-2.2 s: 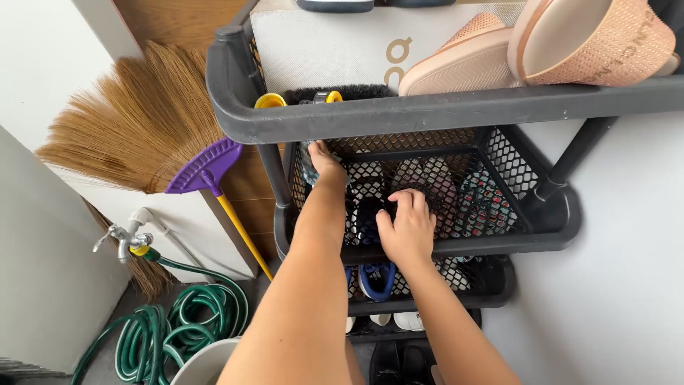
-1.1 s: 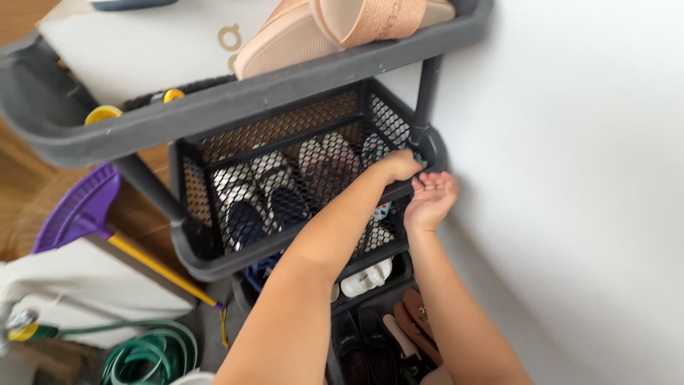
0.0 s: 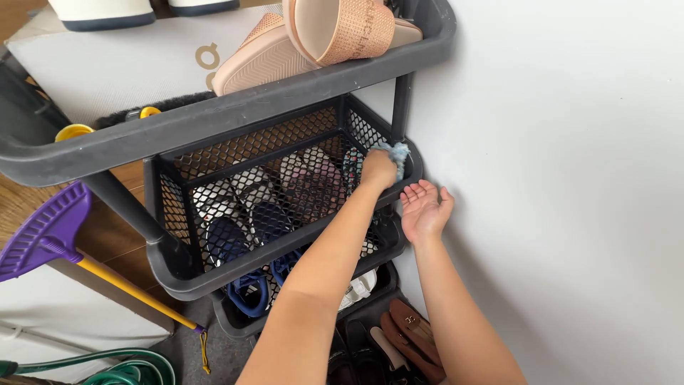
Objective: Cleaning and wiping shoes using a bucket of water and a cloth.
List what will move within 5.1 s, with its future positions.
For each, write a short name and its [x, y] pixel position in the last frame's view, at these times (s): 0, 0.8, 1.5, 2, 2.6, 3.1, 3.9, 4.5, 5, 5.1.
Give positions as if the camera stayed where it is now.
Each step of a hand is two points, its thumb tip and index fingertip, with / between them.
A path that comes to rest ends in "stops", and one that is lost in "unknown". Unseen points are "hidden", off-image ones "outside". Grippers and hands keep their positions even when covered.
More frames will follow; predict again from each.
light blue striped cloth: [394, 155] [413, 150] [393, 140] [419, 154] [405, 80] [387, 120] [326, 100] [248, 132] [173, 163] [167, 184]
left hand: [392, 163]/[389, 161] [411, 164]/[409, 156] [423, 143]/[413, 133] [409, 157]/[415, 146] [396, 87]/[380, 75] [380, 118]/[368, 107] [318, 94]/[315, 75] [147, 106]/[136, 112] [176, 161]/[156, 156] [179, 181]/[162, 172]
right hand: [445, 188]/[421, 183] [454, 183]/[428, 176] [453, 180]/[422, 171] [445, 190]/[429, 188] [431, 180]/[427, 178] [412, 154]/[413, 150] [351, 156]/[361, 145] [338, 157]/[347, 145] [339, 166]/[347, 155] [336, 164]/[340, 151]

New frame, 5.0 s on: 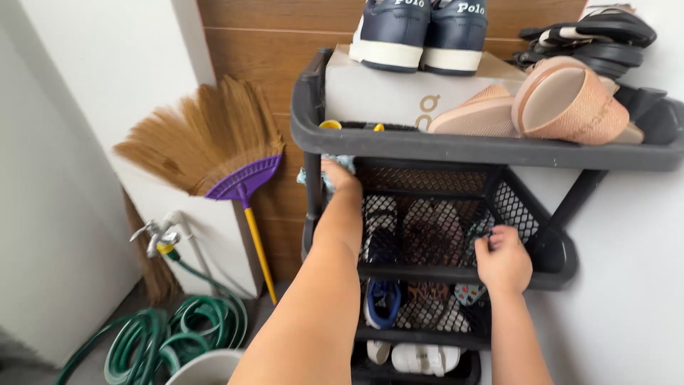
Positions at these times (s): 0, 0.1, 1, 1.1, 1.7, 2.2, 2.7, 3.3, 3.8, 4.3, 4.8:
light blue striped cloth: [332, 171] [321, 184] [251, 326] [236, 344] outside outside outside outside outside outside outside
left hand: [335, 170]/[325, 161] [330, 186]/[324, 174] [240, 323]/[223, 312] [229, 339]/[214, 329] outside/[212, 373] outside outside outside/[212, 380] outside [247, 377]/outside outside
right hand: [480, 239]/[492, 233] [480, 234]/[491, 225] [322, 315]/[318, 292] [311, 337]/[306, 310] outside outside outside outside/[263, 374] outside [246, 380]/outside outside

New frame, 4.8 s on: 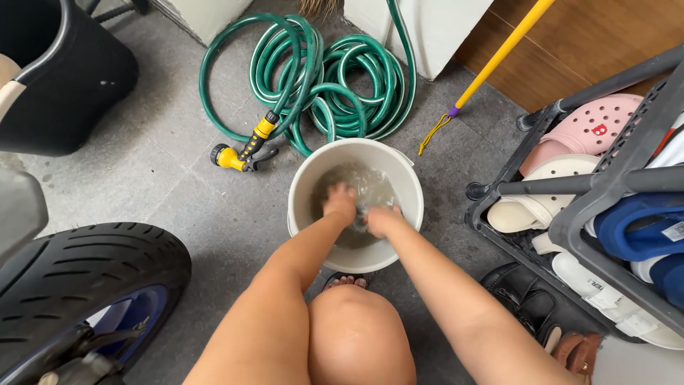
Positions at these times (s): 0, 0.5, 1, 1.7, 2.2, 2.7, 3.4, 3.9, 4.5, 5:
light blue striped cloth: [363, 212] [355, 210] [368, 190] [371, 194] [363, 176] [322, 205] hidden hidden hidden hidden
left hand: [351, 203]/[352, 191] [356, 190]/[352, 191] [347, 166]/[360, 169] [381, 210]/[377, 203] [364, 194]/[356, 167] [327, 221]/[310, 200] unknown
right hand: [370, 215]/[366, 209] [356, 227]/[363, 192] [383, 165]/[366, 171] [365, 159]/[360, 175] [368, 170]/[368, 163] [424, 221]/[419, 205] outside unknown

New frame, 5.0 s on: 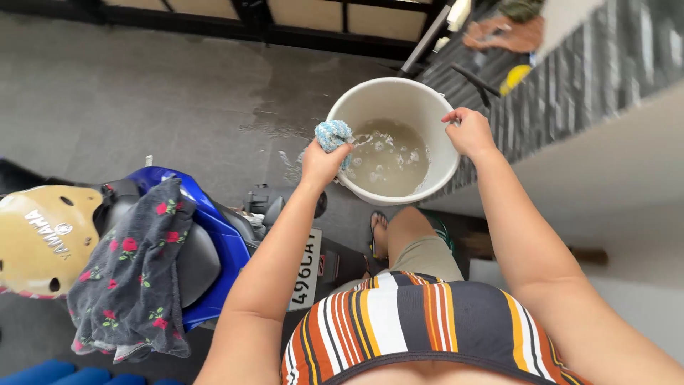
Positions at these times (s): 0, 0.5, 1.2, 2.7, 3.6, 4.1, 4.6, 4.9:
light blue striped cloth: [333, 136] [298, 91] [272, 26] outside [279, 5] [325, 4] [311, 6] [300, 9]
white plastic bucket: [393, 140] [342, 76] [311, 11] outside [304, 8] [327, 10] [327, 2] [315, 10]
left hand: [350, 146]/[341, 138] [316, 94]/[301, 93] [286, 23]/[279, 32] outside [283, 4]/[285, 7] [331, 2]/[320, 12] [314, 6]/[314, 9] [304, 7]/[305, 11]
right hand: [453, 128]/[446, 121] [379, 50]/[380, 47] outside outside [302, 3]/[308, 8] [323, 21]/[332, 21] [317, 15]/[329, 3] [310, 21]/[312, 19]

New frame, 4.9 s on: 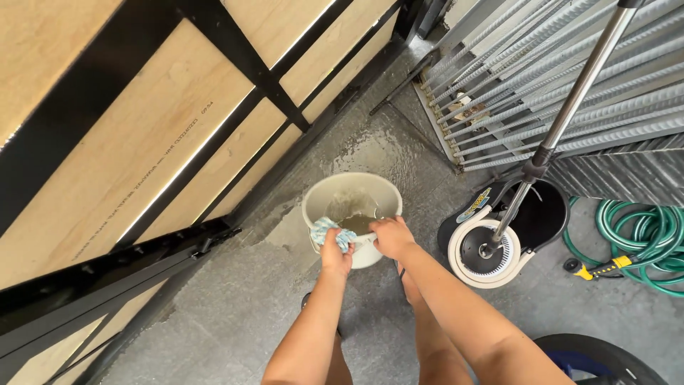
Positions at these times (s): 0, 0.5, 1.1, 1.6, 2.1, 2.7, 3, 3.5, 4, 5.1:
light blue striped cloth: [330, 233] [350, 163] [347, 188] [358, 213] [380, 116] [355, 199] [369, 249] [363, 352] [440, 373] [583, 218]
white plastic bucket: [352, 216] [374, 199] [367, 151] [370, 224] [375, 160] [378, 158] [412, 193] [451, 275] [557, 296] outside
left hand: [335, 228]/[335, 227] [355, 157]/[356, 159] [351, 186]/[351, 179] [356, 208]/[358, 205] [388, 113]/[391, 113] [365, 202]/[363, 194] [381, 260]/[382, 237] [370, 368]/[386, 336] outside/[463, 355] [626, 227]/[587, 210]
right hand: [379, 242]/[372, 234] [392, 177]/[387, 174] [394, 191]/[389, 183] [385, 233]/[388, 216] [404, 149]/[408, 137] [408, 215]/[400, 201] [422, 276]/[415, 262] outside/[432, 374] outside [640, 336]/[633, 316]

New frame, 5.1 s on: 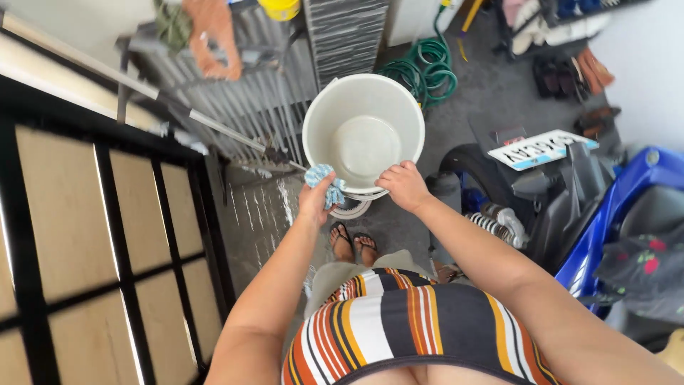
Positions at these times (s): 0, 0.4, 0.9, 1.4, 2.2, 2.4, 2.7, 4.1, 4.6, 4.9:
light blue striped cloth: [324, 183] [342, 138] [385, 95] [434, 66] [501, 10] outside outside outside outside [506, 35]
white plastic bucket: [363, 134] [391, 104] [441, 57] [489, 34] [557, 15] [559, 1] outside outside outside [521, 8]
left hand: [332, 173]/[326, 173] [355, 141]/[349, 131] [398, 98]/[390, 90] [448, 67]/[438, 62] [509, 17]/[505, 13] outside outside outside outside [520, 28]/[504, 42]
right hand: [390, 185]/[379, 184] [402, 164]/[391, 157] [454, 121]/[443, 110] [510, 88]/[499, 74] [559, 50]/[575, 38] [561, 42]/[579, 39] [582, 17]/[598, 16] outside outside outside

